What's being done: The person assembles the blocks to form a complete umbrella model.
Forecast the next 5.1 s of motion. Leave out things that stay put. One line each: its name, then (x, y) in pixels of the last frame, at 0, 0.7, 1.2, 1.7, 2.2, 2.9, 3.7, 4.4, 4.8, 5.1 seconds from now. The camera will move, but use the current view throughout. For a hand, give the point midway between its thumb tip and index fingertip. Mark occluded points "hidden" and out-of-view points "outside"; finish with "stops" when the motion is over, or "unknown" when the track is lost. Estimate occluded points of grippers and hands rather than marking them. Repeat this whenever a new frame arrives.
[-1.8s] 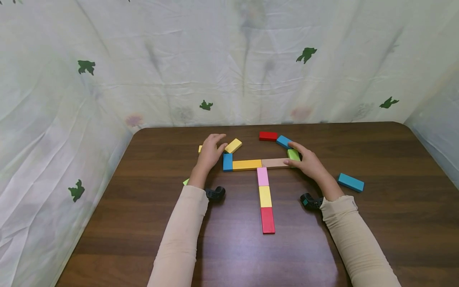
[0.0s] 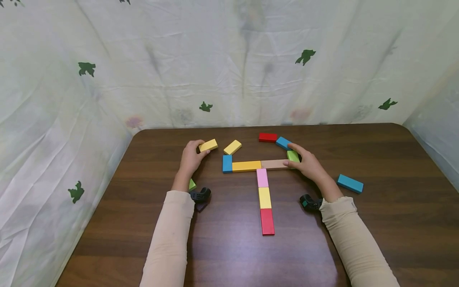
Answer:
yellow rectangular block: (208, 146) (226, 135) (239, 134) (247, 135) (248, 138) stops
left hand: (201, 147) (218, 136) (231, 136) (239, 136) stops

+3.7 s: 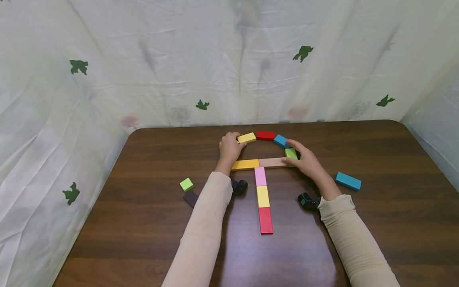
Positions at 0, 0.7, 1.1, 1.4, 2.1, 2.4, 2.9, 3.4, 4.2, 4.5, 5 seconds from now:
left hand: (237, 139) (237, 138) (237, 138) (237, 138) (237, 139) (237, 138) (236, 135) (232, 126) (203, 151) (194, 168) (187, 191)
right hand: (278, 149) (272, 137) (265, 135) (264, 135) (264, 137) (264, 137) (264, 134) (268, 126) (307, 143) (322, 155) (336, 168)

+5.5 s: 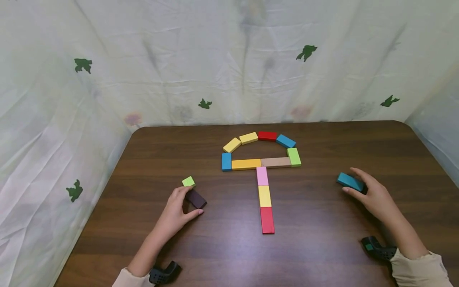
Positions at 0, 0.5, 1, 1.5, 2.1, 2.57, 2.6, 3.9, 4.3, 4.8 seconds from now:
light blue rectangular block: (350, 182) (345, 187) (344, 189) (339, 187) (315, 201) (299, 219) (297, 220) (278, 254) (277, 253) (274, 254)
dark purple rectangular block: (196, 199) (195, 200) (195, 201) (197, 200) (206, 206) (215, 217) (216, 218) (231, 238) stops
left hand: (191, 199) (191, 199) (191, 199) (192, 199) (202, 206) (211, 216) (212, 216) (227, 237) unknown
right hand: (341, 177) (336, 181) (335, 187) (330, 186) (306, 202) (289, 220) (288, 221) (266, 255) stops

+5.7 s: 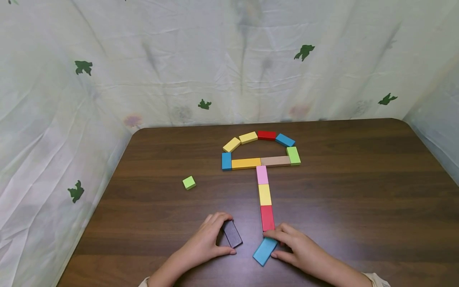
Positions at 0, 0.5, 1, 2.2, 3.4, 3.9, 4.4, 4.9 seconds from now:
dark purple rectangular block: (232, 234) (232, 234) (232, 234) (236, 233) (242, 236) stops
left hand: (228, 234) (228, 235) (228, 235) (232, 233) (237, 235) (238, 236) (232, 227) (217, 208)
right hand: (260, 244) (261, 242) (261, 242) (260, 234) unknown

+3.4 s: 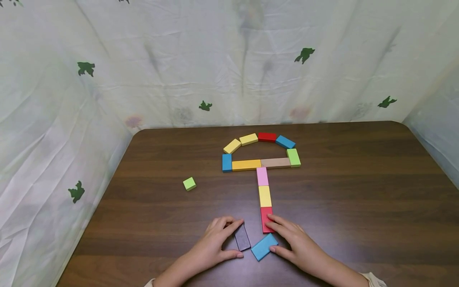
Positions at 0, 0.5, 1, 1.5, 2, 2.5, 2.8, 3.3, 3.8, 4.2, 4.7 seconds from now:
small lime green cube: (189, 184) (189, 184) (189, 184) (189, 184) (189, 184) (189, 184) (189, 184) (190, 183) (190, 184) (195, 183) (210, 187)
left hand: (237, 236) (238, 237) (232, 228) (217, 209) (199, 195) (189, 188) (187, 185) (184, 183) (185, 184) (191, 183) (205, 188)

